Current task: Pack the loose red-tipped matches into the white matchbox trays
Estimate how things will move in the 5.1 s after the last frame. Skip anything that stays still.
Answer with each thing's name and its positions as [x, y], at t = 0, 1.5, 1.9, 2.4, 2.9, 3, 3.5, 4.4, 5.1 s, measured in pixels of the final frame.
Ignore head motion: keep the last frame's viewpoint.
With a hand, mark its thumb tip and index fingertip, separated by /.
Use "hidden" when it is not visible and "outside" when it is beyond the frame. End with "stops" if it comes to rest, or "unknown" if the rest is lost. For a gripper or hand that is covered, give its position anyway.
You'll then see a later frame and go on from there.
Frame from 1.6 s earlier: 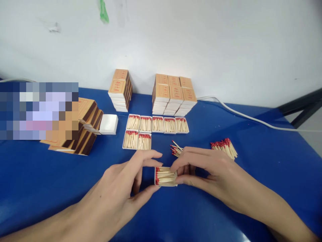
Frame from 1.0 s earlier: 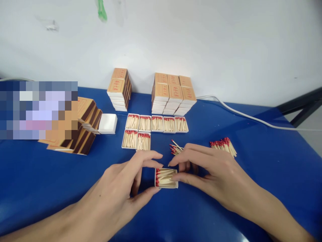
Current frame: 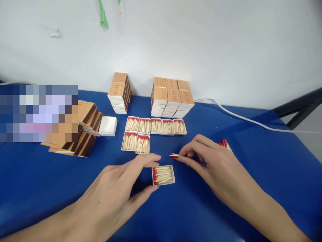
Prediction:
small bunch of red-tipped matches: [176, 155] [165, 177] [165, 177] hidden hidden hidden hidden hidden hidden
small bunch of red-tipped matches: hidden [177, 157] [177, 157] [177, 160] [168, 165] [166, 171] [167, 174] [162, 175] [163, 175]
left hand: [150, 180]/[159, 157] [153, 183]/[160, 160] [154, 181]/[160, 161] [154, 179]/[160, 158] [153, 179]/[160, 155] [153, 179]/[160, 156] [156, 184]/[161, 159] [152, 178]/[160, 156] [153, 179]/[160, 157]
right hand: [178, 155]/[182, 159] [174, 175]/[173, 181] [171, 182]/[174, 185] [179, 159]/[183, 161] [175, 163]/[174, 164] [172, 169]/[171, 172] [168, 175]/[166, 173] [170, 173]/[171, 174] [167, 175]/[165, 177]

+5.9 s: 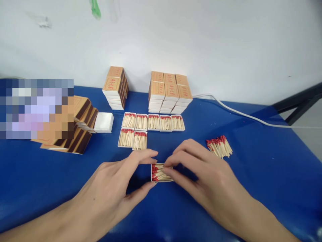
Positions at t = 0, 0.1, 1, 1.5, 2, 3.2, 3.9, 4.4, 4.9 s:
white matchbox tray with matches: [163, 173] [163, 173] [162, 173] [162, 173] [162, 173] [165, 163] [169, 153] [169, 153] [166, 152]
left hand: [150, 176]/[157, 152] [149, 176]/[157, 152] [151, 176]/[157, 152] [151, 177]/[156, 152] [150, 177]/[156, 152] [149, 184]/[156, 156] [146, 173]/[154, 160] [139, 162]/[145, 151] [126, 145]/[116, 121]
right hand: [168, 165]/[168, 168] [175, 157]/[171, 157] [174, 163]/[160, 154] [174, 171]/[175, 174] [170, 177]/[173, 182] [168, 170]/[165, 160] [168, 157]/[174, 146] [171, 159]/[171, 146] [166, 162]/[167, 140]

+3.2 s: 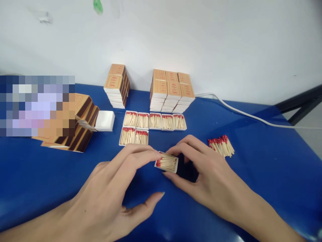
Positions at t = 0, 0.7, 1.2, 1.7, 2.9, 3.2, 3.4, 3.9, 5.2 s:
white matchbox tray with matches: [167, 163] [170, 152] [170, 152] [167, 151] [155, 139] stops
empty white matchbox tray: [105, 119] [105, 119] [105, 119] [105, 119] [105, 119] [104, 119] [104, 120] [120, 128] [149, 178]
left hand: [150, 183]/[157, 155] [147, 172]/[155, 159] [140, 161]/[146, 150] [127, 144]/[117, 119] [128, 142]/[114, 115] [104, 138]/[101, 120] [87, 141]/[101, 130] [88, 162]/[121, 144] [147, 182]/[149, 167]
right hand: [169, 169]/[166, 159] [169, 156]/[175, 146] [172, 158]/[172, 145] [167, 161]/[168, 139] [156, 148]/[161, 128] [155, 148]/[161, 128] [156, 148]/[162, 128] [158, 149]/[162, 126] [224, 160]/[224, 160]

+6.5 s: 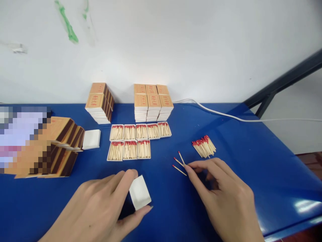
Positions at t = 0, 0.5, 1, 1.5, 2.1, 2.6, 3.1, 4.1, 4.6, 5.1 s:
few red-tipped matches: hidden hidden [197, 150] [196, 150] [184, 158] [182, 160] [182, 160] hidden hidden hidden
few red-tipped matches: hidden hidden hidden hidden hidden [197, 147] [197, 148] [183, 157] [182, 159] [182, 159]
left hand: [151, 202]/[138, 182] [151, 198]/[139, 182] [150, 194]/[138, 178] [151, 193]/[139, 178] [150, 196]/[137, 179] stops
right hand: [191, 166]/[190, 168] [181, 162]/[185, 168] [199, 156]/[200, 152] [201, 154]/[201, 153] [191, 158]/[190, 161] [198, 156]/[197, 158] [204, 152]/[203, 154] [190, 155]/[190, 160] [199, 151]/[198, 150] [200, 151]/[199, 155]

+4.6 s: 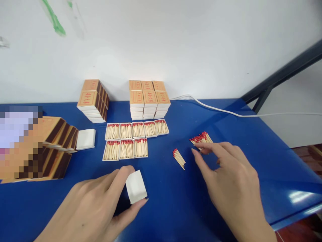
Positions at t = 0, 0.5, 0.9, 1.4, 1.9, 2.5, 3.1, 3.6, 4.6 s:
few red-tipped matches: [195, 143] [190, 146] [191, 150] [187, 153] [183, 156] [183, 156] hidden hidden hidden
few red-tipped matches: hidden hidden hidden hidden [195, 143] [194, 144] [187, 149] [185, 155] [185, 155]
right hand: [197, 148]/[196, 147] [197, 148]/[197, 152] [195, 153]/[194, 157] [192, 152]/[193, 156] [194, 148]/[194, 151] [201, 146]/[199, 149] [192, 149]/[192, 153] [195, 149]/[195, 152] [205, 145]/[204, 147]

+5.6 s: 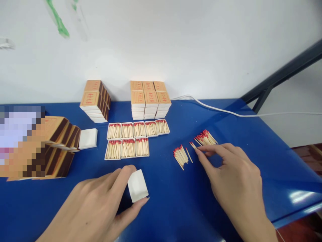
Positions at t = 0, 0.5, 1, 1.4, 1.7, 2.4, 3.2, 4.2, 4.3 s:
few red-tipped matches: [194, 147] [185, 152] stops
few red-tipped matches: hidden hidden [200, 142] [200, 143] [199, 143] [198, 144] [196, 144] [193, 143] [192, 145]
right hand: [200, 146]/[199, 151] [191, 150]/[192, 157] [190, 149]/[191, 157] [206, 145]/[205, 146] [206, 144]/[205, 145] [205, 145]/[204, 148] [199, 142]/[200, 144] [198, 141]/[197, 146] [196, 142]/[195, 147]

